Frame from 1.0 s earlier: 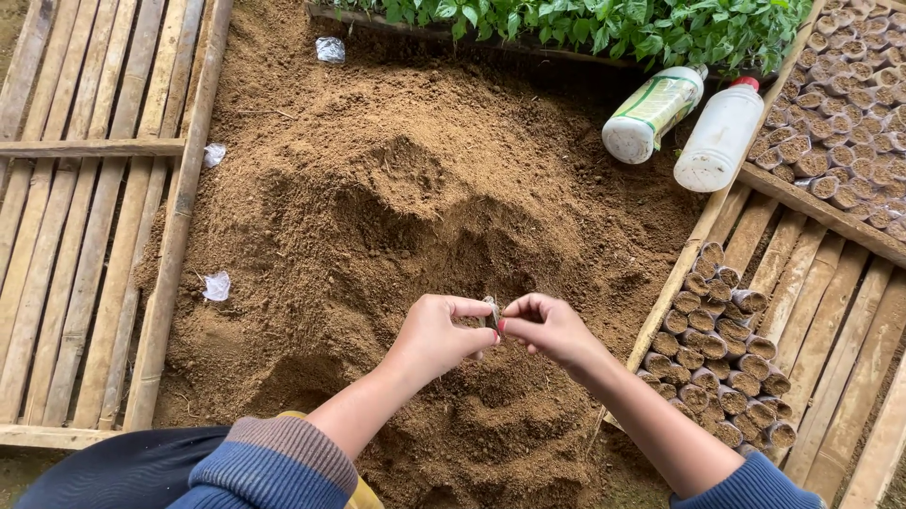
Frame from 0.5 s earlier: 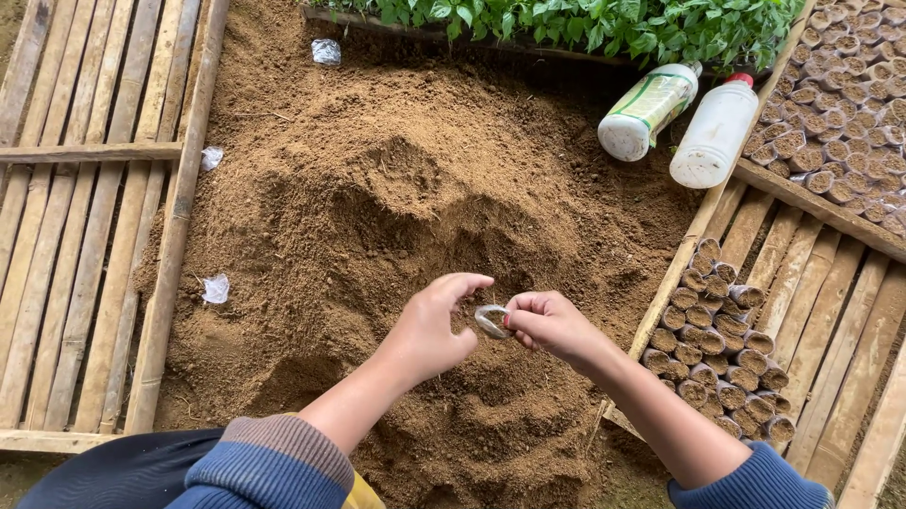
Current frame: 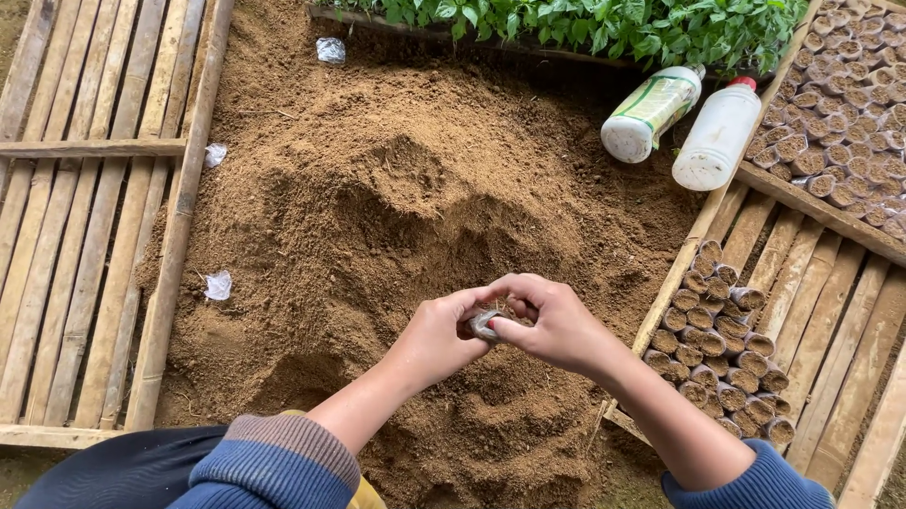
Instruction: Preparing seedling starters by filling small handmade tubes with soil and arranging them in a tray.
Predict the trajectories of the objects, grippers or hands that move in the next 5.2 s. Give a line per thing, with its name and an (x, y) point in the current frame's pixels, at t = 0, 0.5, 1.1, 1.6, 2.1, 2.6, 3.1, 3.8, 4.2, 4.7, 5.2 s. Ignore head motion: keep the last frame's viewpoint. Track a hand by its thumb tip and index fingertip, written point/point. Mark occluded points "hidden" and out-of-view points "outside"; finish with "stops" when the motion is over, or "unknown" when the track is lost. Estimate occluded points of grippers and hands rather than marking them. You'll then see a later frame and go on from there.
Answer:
small white plastic seedling tube: (484, 325) (461, 298) (475, 304) (480, 323) (474, 324) (468, 324) (471, 325) (464, 331) (462, 332) (479, 337) (475, 337)
left hand: (488, 343)/(498, 296) (472, 317)/(477, 289) (491, 325)/(493, 282) (488, 344)/(492, 313) (480, 342)/(492, 314) (478, 340)/(490, 315) (477, 346)/(488, 317) (480, 342)/(484, 309) (473, 343)/(489, 316) (478, 349)/(489, 312) (481, 357)/(489, 319)
right hand: (497, 325)/(488, 308) (496, 275)/(491, 272) (474, 367)/(471, 360) (509, 268)/(519, 304) (483, 319)/(475, 326) (481, 337)/(473, 328) (481, 320)/(475, 323) (484, 331)/(467, 326) (475, 336)/(469, 335) (467, 312)/(468, 306) (465, 290)/(468, 288)

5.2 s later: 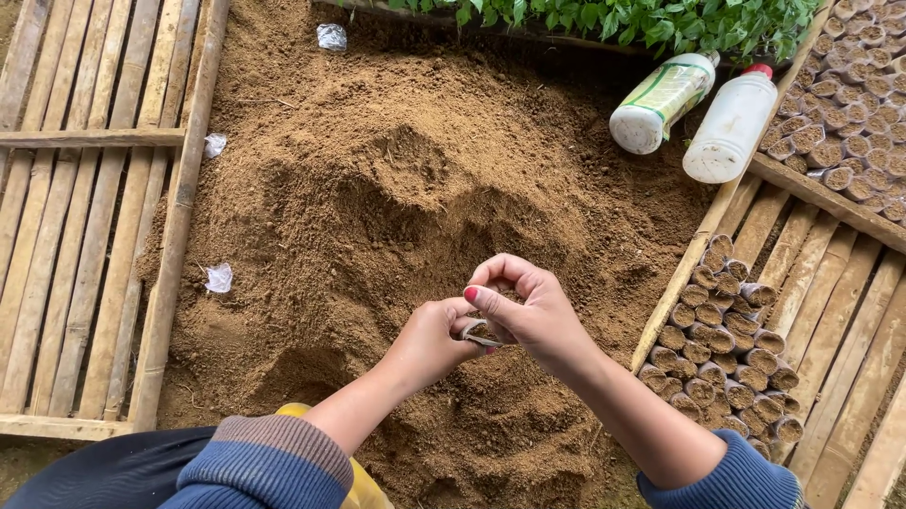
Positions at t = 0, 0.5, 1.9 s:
left hand: (484, 353)/(492, 314) (504, 358)/(500, 302) (498, 363)/(502, 315)

